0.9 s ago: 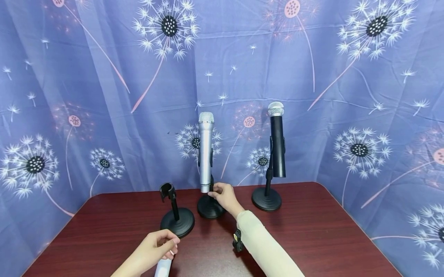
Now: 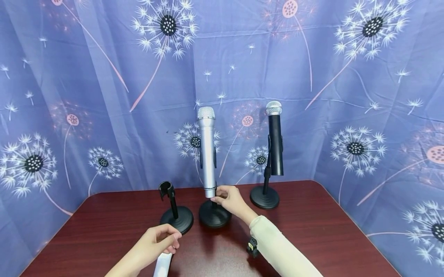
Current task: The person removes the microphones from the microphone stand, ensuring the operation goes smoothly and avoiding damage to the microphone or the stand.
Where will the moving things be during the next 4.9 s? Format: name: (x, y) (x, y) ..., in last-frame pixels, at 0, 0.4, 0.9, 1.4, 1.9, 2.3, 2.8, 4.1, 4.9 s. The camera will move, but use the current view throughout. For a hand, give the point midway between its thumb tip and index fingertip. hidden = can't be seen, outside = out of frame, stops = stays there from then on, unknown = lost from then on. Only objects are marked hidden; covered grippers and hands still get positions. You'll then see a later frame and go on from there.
silver microphone: (208, 152) (212, 153) (213, 158) (210, 162) (209, 165) (208, 166) (206, 163) (201, 158) (192, 180)
black round-base microphone stand: (214, 199) (217, 204) (217, 211) (214, 215) (213, 218) (213, 219) (212, 217) (214, 216) (215, 207)
left hand: (183, 237) (185, 219) (192, 174) (207, 150) (213, 153) (211, 152) (210, 150) (203, 148) (196, 168)
right hand: (214, 197) (216, 201) (215, 206) (214, 211) (213, 214) (214, 216) (211, 217) (214, 217) (215, 206)

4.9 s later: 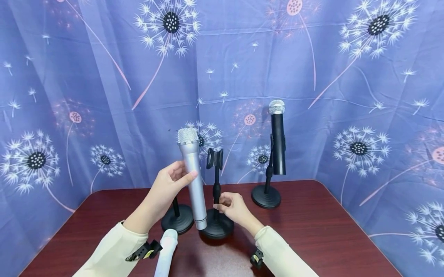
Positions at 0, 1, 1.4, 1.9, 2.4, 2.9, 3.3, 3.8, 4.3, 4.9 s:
silver microphone: (194, 179) (186, 224) (188, 236) (190, 248) (189, 255) (191, 259) stops
left hand: (198, 167) (192, 210) (194, 228) (194, 246) (195, 253) (195, 261) (194, 263) (195, 264) (196, 265) (194, 252)

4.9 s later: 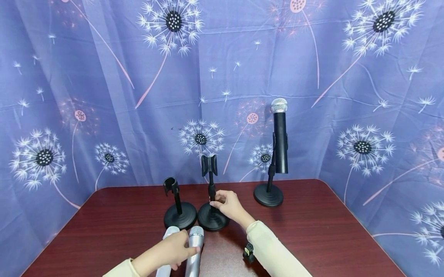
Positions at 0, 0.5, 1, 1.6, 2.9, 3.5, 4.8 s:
left hand: (196, 249) (199, 179) (208, 153) (211, 156) (211, 156) (211, 158) (213, 177)

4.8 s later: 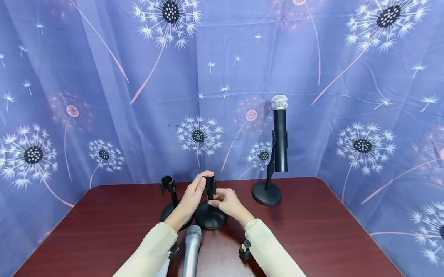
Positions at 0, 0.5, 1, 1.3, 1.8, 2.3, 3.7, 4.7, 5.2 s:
black microphone with silver grille: (280, 133) (280, 133) (280, 133) (280, 133) (280, 133) (280, 133) (280, 134) (275, 136) (270, 137)
black round-base microphone stand: (268, 178) (268, 178) (268, 178) (268, 178) (268, 178) (268, 178) (268, 177) (266, 180) (261, 184)
left hand: (212, 176) (213, 180) (212, 179) (210, 177) (204, 182) (204, 201) (203, 215) stops
right hand: (211, 200) (211, 200) (210, 200) (214, 200) (235, 195) (263, 182) (270, 177) (267, 180) (262, 182)

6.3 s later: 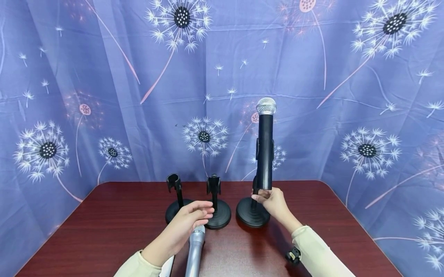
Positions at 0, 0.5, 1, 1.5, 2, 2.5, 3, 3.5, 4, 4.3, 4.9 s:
black microphone with silver grille: (265, 144) (260, 148) (256, 153) (253, 156) (252, 156) (252, 158) (251, 156) (250, 155) (248, 152) (237, 120) (234, 146)
black round-base microphone stand: (255, 196) (250, 200) (248, 205) (248, 208) (247, 208) (248, 210) (249, 209) (249, 209) (250, 208) (251, 205) (251, 200)
left hand: (212, 207) (221, 181) (234, 149) (248, 138) (255, 142) (256, 143) (253, 142) (254, 142) (252, 141) (239, 114) (235, 133)
right hand: (255, 195) (251, 198) (249, 203) (248, 206) (248, 206) (248, 207) (249, 206) (247, 206) (249, 206) (250, 208) (250, 201)

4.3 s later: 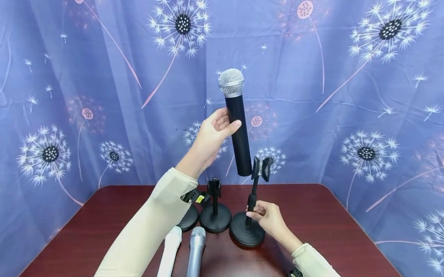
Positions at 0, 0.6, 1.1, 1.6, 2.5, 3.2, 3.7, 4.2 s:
black microphone with silver grille: (237, 123) (234, 149) (235, 167) (235, 188) (234, 230) (232, 247) (229, 255) (230, 260)
left hand: (239, 117) (235, 136) (238, 154) (236, 170) (239, 212) (236, 238) (234, 249) (234, 258)
right hand: (250, 211) (250, 204) stops

